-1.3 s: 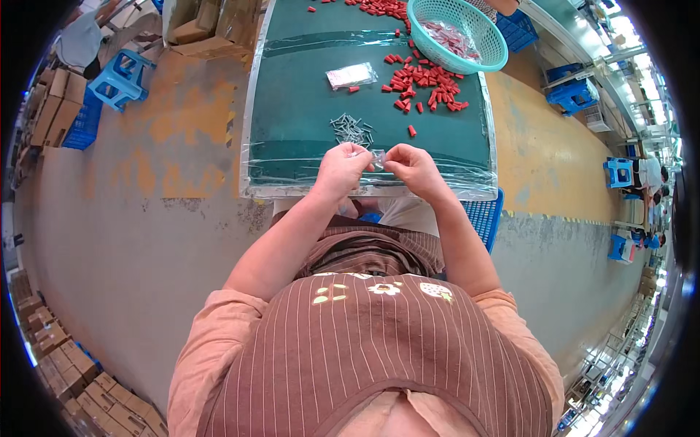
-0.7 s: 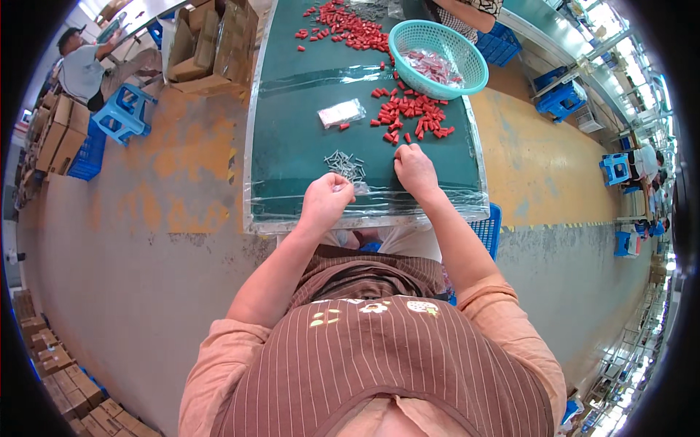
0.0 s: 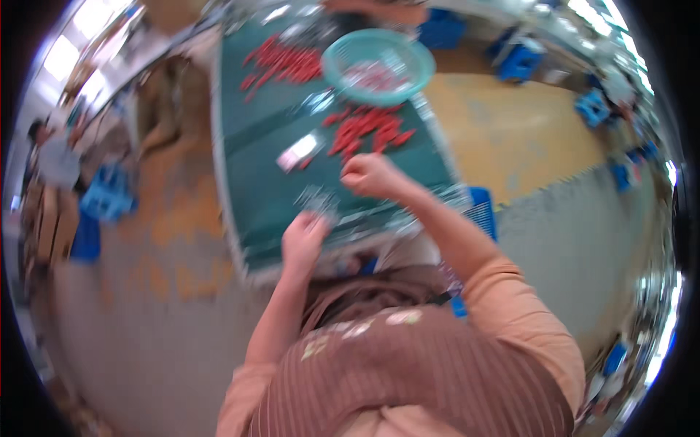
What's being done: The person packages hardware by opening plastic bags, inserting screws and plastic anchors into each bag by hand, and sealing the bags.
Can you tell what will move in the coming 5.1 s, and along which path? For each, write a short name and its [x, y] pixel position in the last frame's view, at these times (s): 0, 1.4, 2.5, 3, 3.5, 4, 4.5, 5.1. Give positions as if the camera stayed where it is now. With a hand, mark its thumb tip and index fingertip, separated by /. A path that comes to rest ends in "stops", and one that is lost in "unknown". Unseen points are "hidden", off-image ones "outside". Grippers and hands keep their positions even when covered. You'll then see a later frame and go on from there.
small clear zip bag: [330, 222] [344, 234] [348, 227] [351, 231] [349, 233] [353, 246] [355, 236] [357, 236]
red plastic anchors: [345, 175] [343, 227] [352, 228] [354, 232] [351, 233] [355, 247] [357, 237] [359, 237]
left hand: [323, 223]/[322, 225] [341, 224]/[340, 226] [345, 230]/[342, 219] [344, 230]/[342, 228] [345, 229]/[345, 232] [352, 238]/[351, 241] [348, 232]/[348, 234] [351, 236]/[350, 235]
right hand: [347, 179]/[347, 178] [352, 227]/[348, 221] [357, 227]/[361, 220] [364, 227]/[364, 224] [358, 232]/[352, 226] [365, 246]/[363, 239] [364, 234]/[362, 229] [363, 232]/[362, 230]

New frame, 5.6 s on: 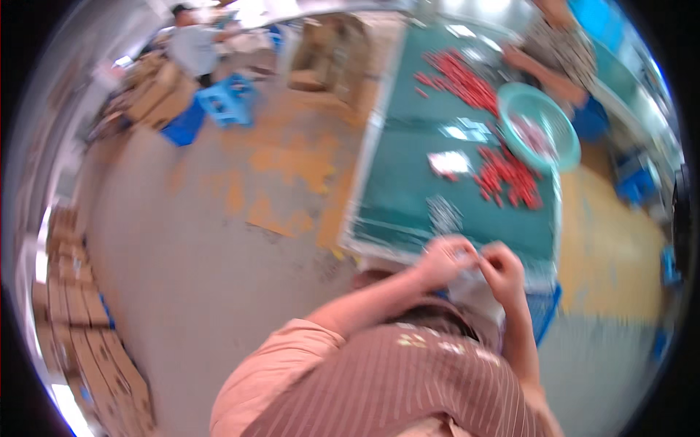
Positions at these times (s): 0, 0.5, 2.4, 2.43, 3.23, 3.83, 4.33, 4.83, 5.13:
small clear zip bag: [476, 261] [537, 320] hidden hidden hidden hidden hidden hidden hidden
small clear zip bag: hidden hidden [456, 257] [456, 257] [453, 256] [456, 263] [468, 269] stops
red plastic anchors: [509, 293] [537, 320] hidden hidden hidden hidden hidden hidden hidden
left hand: [476, 260]/[474, 260] [472, 235]/[482, 246] [453, 247]/[452, 249] [453, 247]/[452, 249] [453, 261]/[451, 258] [455, 265]/[453, 263] [467, 273]/[462, 268] stops
right hand: [479, 263]/[485, 263] [554, 296]/[555, 291] [467, 250]/[468, 253] [467, 250]/[468, 253] [462, 263]/[465, 261] [462, 265]/[460, 264] [472, 271]/[470, 270] [474, 273]/[473, 272] [468, 276]/[466, 276]

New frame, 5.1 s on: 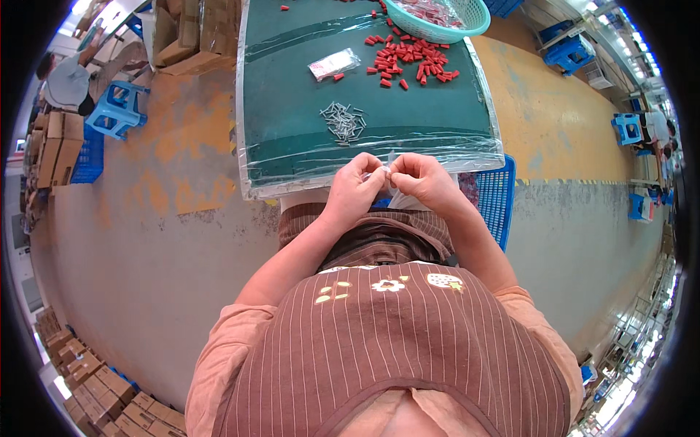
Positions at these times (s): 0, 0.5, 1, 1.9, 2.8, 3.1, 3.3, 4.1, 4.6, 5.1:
small clear zip bag: [387, 175] [356, 156] [346, 155] [350, 135] [363, 138] [356, 144] [350, 143] [351, 138] [351, 135] [370, 143]
red plastic anchors: hidden hidden hidden hidden hidden hidden hidden hidden [348, 128] [377, 136]
few silver screws: hidden [362, 126] [369, 115] [348, 129] [363, 138] [356, 145] [350, 144] hidden hidden hidden
left hand: [384, 173]/[382, 175] [354, 164]/[353, 164] [340, 160]/[338, 162] [353, 138]/[349, 141] [354, 140]/[349, 140] [343, 141]/[338, 141] [341, 144]/[336, 145] [350, 143]/[347, 144] [347, 135]/[342, 138] [366, 143]/[360, 146]
right hand: [391, 179]/[389, 179] [369, 124]/[374, 121] [376, 115]/[378, 113] [353, 136]/[355, 128] [376, 146]/[374, 144] [380, 138]/[378, 136] [396, 103]/[396, 95] [405, 84]/[404, 80] [359, 131]/[358, 122] [388, 138]/[379, 123]

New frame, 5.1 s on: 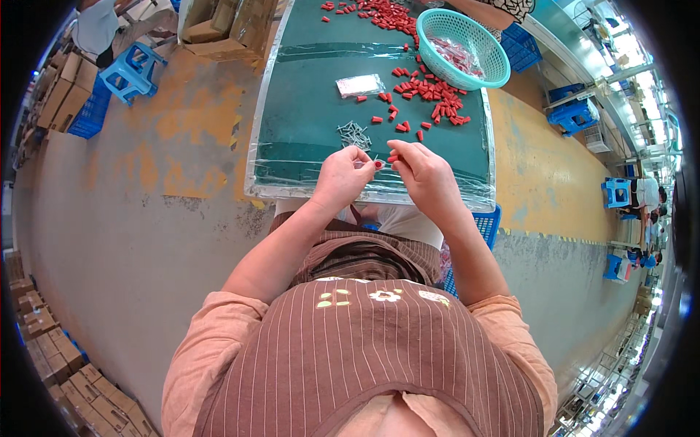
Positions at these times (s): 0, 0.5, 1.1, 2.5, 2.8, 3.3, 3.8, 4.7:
small clear zip bag: [378, 166] [380, 169] [388, 179] [390, 179] [394, 178] [404, 183] [503, 244] hidden
red plastic anchors: [387, 161] [381, 167] [389, 183] [389, 182] [394, 179] [406, 184] [504, 245] hidden
left hand: [375, 166]/[368, 168] [376, 165]/[373, 169] [386, 178]/[382, 178] [387, 172]/[387, 172] [395, 174]/[394, 174] [400, 181]/[400, 180] [413, 183]/[419, 183] [415, 194]/[414, 185]
right hand: [399, 165]/[394, 149] [393, 173]/[388, 161] [394, 178]/[396, 174] [400, 177]/[399, 174] [400, 177]/[402, 175] [412, 186]/[411, 183] [510, 232]/[509, 226] [422, 199]/[421, 200]

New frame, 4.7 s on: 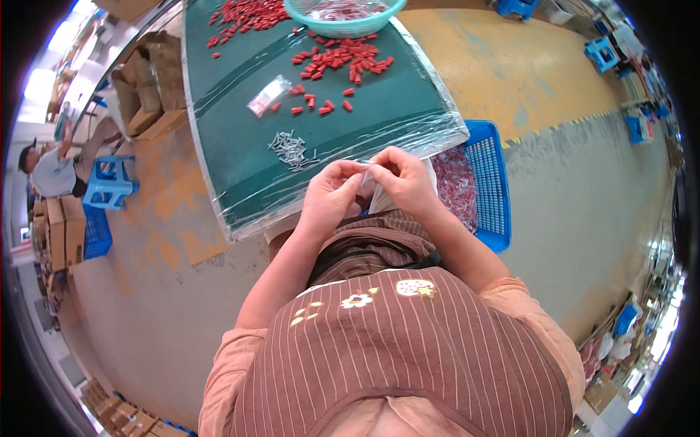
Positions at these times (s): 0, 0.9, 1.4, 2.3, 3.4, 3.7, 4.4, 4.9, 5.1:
small clear zip bag: [366, 179] [350, 168] [348, 170] [353, 184] [339, 185] [337, 182] [331, 178] [327, 186] [303, 194]
left hand: [359, 171]/[358, 160] [342, 171]/[345, 170] [342, 172]/[344, 175] [351, 182]/[347, 184] [331, 177]/[331, 177] [325, 174]/[326, 175] [330, 177]/[328, 180] [314, 181]/[313, 183] [295, 187]/[294, 190]
right hand: [372, 170]/[372, 171] [358, 168]/[358, 167] [356, 167]/[358, 166] [357, 175]/[355, 172] [347, 187]/[342, 177] [351, 175]/[351, 171] [335, 181]/[336, 174] [337, 177]/[335, 164] [327, 176]/[320, 156]

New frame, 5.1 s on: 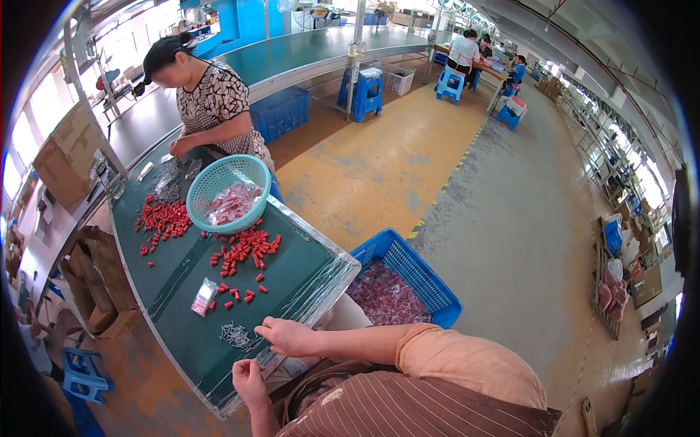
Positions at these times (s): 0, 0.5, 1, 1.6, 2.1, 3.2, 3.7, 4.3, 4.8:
small clear zip bag: [262, 366] [259, 370] [261, 365] [263, 360] [264, 356] [259, 360] [265, 346] [272, 327] [267, 327]
few silver screws: hidden hidden [244, 321] hidden hidden hidden hidden [263, 322] [267, 328]
left hand: [254, 363]/[254, 365] [249, 366]/[248, 370] [252, 361]/[253, 364] [264, 351]/[265, 354] [258, 356]/[259, 360] [249, 360]/[251, 364] [254, 336]/[254, 339] [268, 326]/[268, 326] [261, 329]/[261, 331]
right hand: [274, 346]/[261, 333] [250, 336]/[249, 334] [249, 322]/[251, 321] [257, 316]/[253, 313] [249, 316]/[249, 315] [258, 322]/[255, 320] [256, 337]/[256, 331] [271, 322]/[266, 320] [276, 323]/[266, 320]

